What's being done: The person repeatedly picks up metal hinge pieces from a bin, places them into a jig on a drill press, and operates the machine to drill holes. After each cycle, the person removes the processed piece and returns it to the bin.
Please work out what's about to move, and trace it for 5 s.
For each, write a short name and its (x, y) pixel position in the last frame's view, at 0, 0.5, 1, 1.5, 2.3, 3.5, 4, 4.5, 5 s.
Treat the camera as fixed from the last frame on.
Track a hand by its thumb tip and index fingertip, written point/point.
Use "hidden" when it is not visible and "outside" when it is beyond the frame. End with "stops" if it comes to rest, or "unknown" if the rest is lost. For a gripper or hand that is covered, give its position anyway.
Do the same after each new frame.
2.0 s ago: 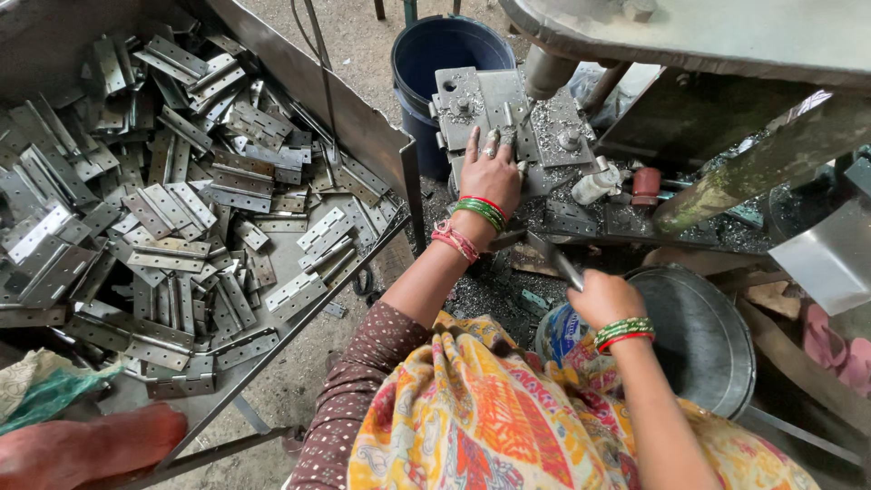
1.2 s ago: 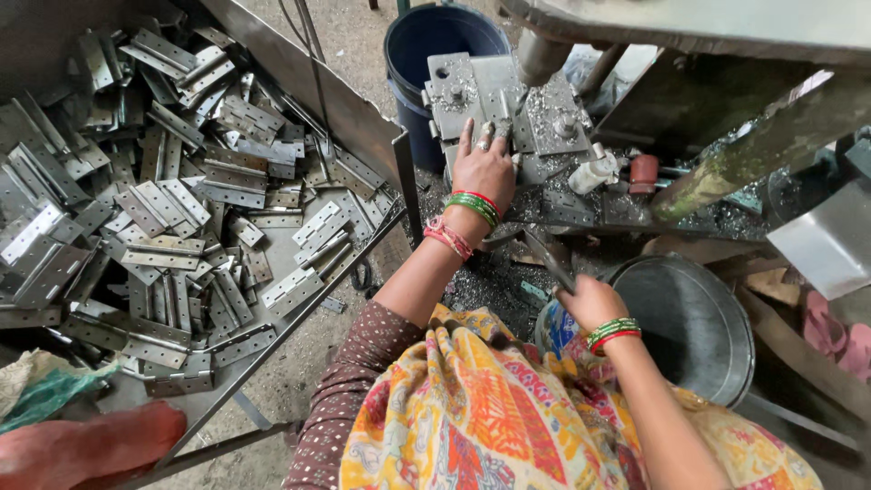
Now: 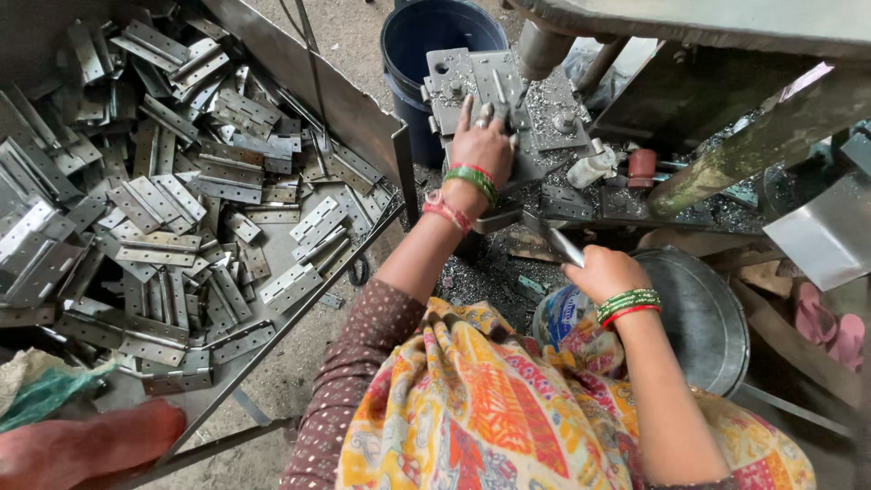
drill press lever handle: (547, 231) (545, 233) (547, 233) (545, 229) (537, 252) (540, 244) (548, 247) (552, 214) (563, 218)
steel hinge: (497, 86) (533, 159) (503, 133) (506, 125) (497, 111) (491, 88) (499, 82) stops
left hand: (516, 143)/(497, 148) (538, 187)/(539, 179) (522, 177)/(487, 145) (521, 162)/(499, 146) (513, 140)/(492, 117) (503, 138)/(492, 136) (503, 137)/(503, 134) (289, 171)/(245, 150) (253, 167)/(232, 149)
right hand: (567, 272)/(587, 272) (567, 269)/(587, 270) (569, 271)/(585, 271) (569, 267)/(581, 266) (548, 281)/(569, 286) (553, 277)/(573, 283) (561, 284)/(585, 290) (586, 264)/(615, 268) (595, 268)/(624, 274)

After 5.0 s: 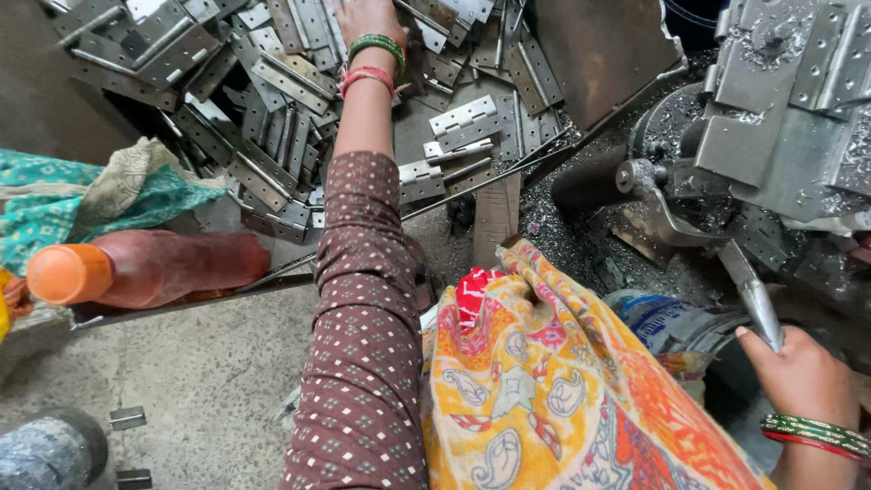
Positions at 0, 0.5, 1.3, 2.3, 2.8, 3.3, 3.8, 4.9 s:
drill press lever handle: (732, 256) (731, 259) (726, 275) (699, 278) (696, 283) (696, 279) (696, 278) (722, 274)
steel hinge: (833, 57) (833, 57) (833, 57) (858, 35) (840, 31) hidden hidden hidden
steel hinge: hidden (472, 109) (754, 153) (776, 123) (774, 114) (792, 74) (799, 45) (746, 134)
left hand: (397, 30)/outside (459, 90)/(463, 51) (723, 206)/(737, 162) (756, 173)/(761, 135) (766, 155)/(753, 127) (769, 146)/(744, 140) (779, 122)/(751, 122) (744, 188)/(722, 143)
right hand: (742, 333)/(769, 352) (741, 332)/(769, 352) (731, 336)/(747, 343) (698, 331)/(709, 337) (691, 330)/(700, 336) (687, 323)/(703, 337) (684, 325)/(700, 341) (727, 333)/(736, 337)

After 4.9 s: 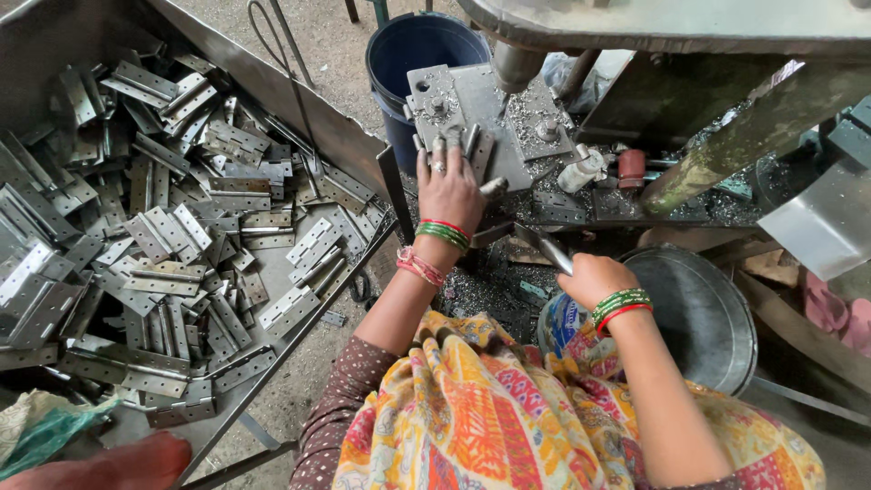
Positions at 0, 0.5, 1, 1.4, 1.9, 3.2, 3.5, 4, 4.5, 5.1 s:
drill press lever handle: (536, 240) (531, 246) (534, 243) (532, 242) (533, 253) (549, 221) (544, 216) (555, 234) (557, 235) (551, 242)
steel hinge: (472, 150) (486, 143) (486, 129) (477, 122) (472, 111) (485, 101) (485, 101) (485, 101) hidden hidden
steel hinge: hidden hidden hidden hidden hidden hidden (269, 192) (474, 150) (507, 167) (517, 146)
left hand: (488, 182)/(459, 162) (505, 167)/(482, 141) (491, 160)/(479, 149) (492, 150)/(474, 139) (489, 155)/(476, 157) unknown
right hand: (563, 278)/(577, 278) (553, 286)/(567, 283) (556, 283)/(571, 281) (556, 279)/(571, 280) (554, 285)/(567, 288) (582, 267)/(613, 268) (583, 262)/(614, 266) (581, 273)/(608, 273) (580, 275)/(607, 275) (572, 276)/(593, 278)

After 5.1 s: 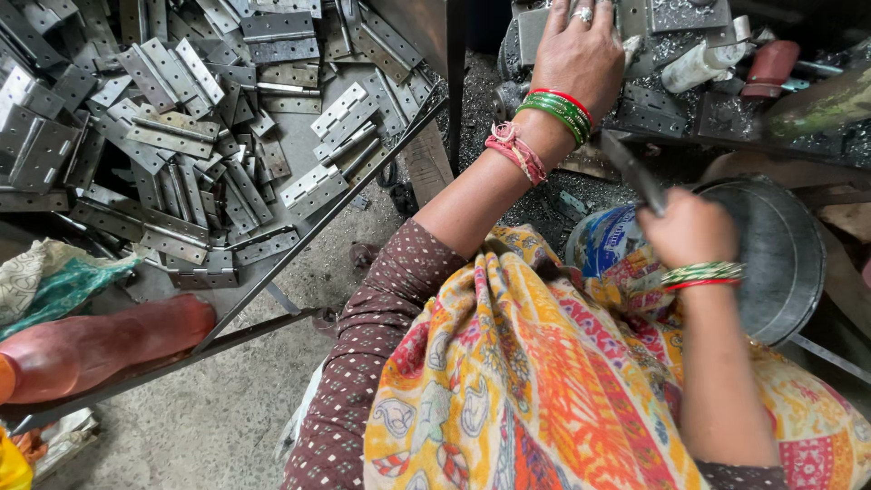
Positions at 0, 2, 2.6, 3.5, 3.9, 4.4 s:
drill press lever handle: (626, 163) (617, 159) (627, 149) (630, 144) (639, 146) (615, 165)
steel hinge: (629, 20) hidden hidden (594, 19) (636, 33) hidden
left hand: (607, 50)/(603, 26) (594, 4)/(590, 10) unknown
right hand: (643, 208)/(666, 213) (631, 207)/(658, 211) (641, 205)/(671, 210) (649, 199)/(675, 200) (658, 194)/(681, 205) (616, 215)/(639, 221)

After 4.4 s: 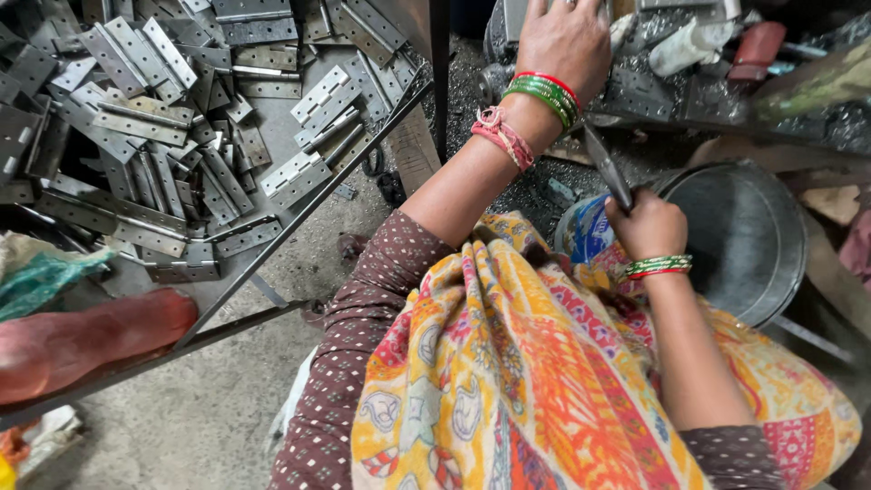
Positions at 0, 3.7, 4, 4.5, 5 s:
drill press lever handle: (602, 158) (606, 157) (596, 155) (608, 124) (587, 140)
left hand: (595, 37)/(594, 18) outside (451, 104)/(444, 63) (200, 130)/(121, 92) (203, 139)/(202, 133)
right hand: (602, 208)/(626, 215) (617, 197)/(646, 206) (615, 205)/(640, 212) (638, 183)/(663, 203) (616, 202)/(644, 206)

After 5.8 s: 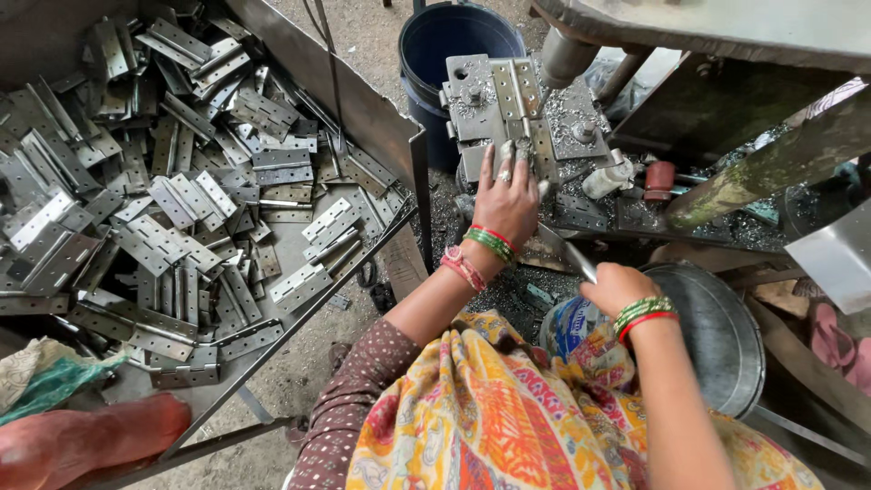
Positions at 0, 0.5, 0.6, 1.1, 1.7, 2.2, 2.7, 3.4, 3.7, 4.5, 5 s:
drill press lever handle: (561, 245) (552, 259) (555, 253) (553, 255) (552, 254) (555, 259) (574, 246) (564, 240) (559, 235) (549, 258) (552, 264)
steel hinge: (516, 88) (509, 71) (511, 63) (512, 61) hidden hidden hidden hidden hidden hidden hidden
steel hinge: (531, 152) (524, 132) (524, 125) (525, 116) (510, 96) (514, 86) (556, 195) (524, 158) (527, 133) (518, 116) (515, 105)
left hand: (536, 183)/(525, 167) (528, 174)/(521, 164) (527, 175)/(521, 167) (521, 158)/(515, 152) (517, 147)/(511, 151) (519, 136)/(514, 139) (552, 219)/(552, 207) (544, 191)/(514, 158) (538, 165)/(521, 140) (525, 150)/(514, 141) (523, 138)/(512, 130)
right hand: (585, 286)/(600, 291) (568, 295)/(582, 297) (569, 293)/(582, 294) (566, 298)/(586, 302) (567, 292)/(586, 297) (570, 297)/(585, 304) (590, 280)/(605, 280) (589, 281)/(601, 279) (585, 278)/(596, 277) (564, 293)/(581, 301) (567, 294)/(585, 298)

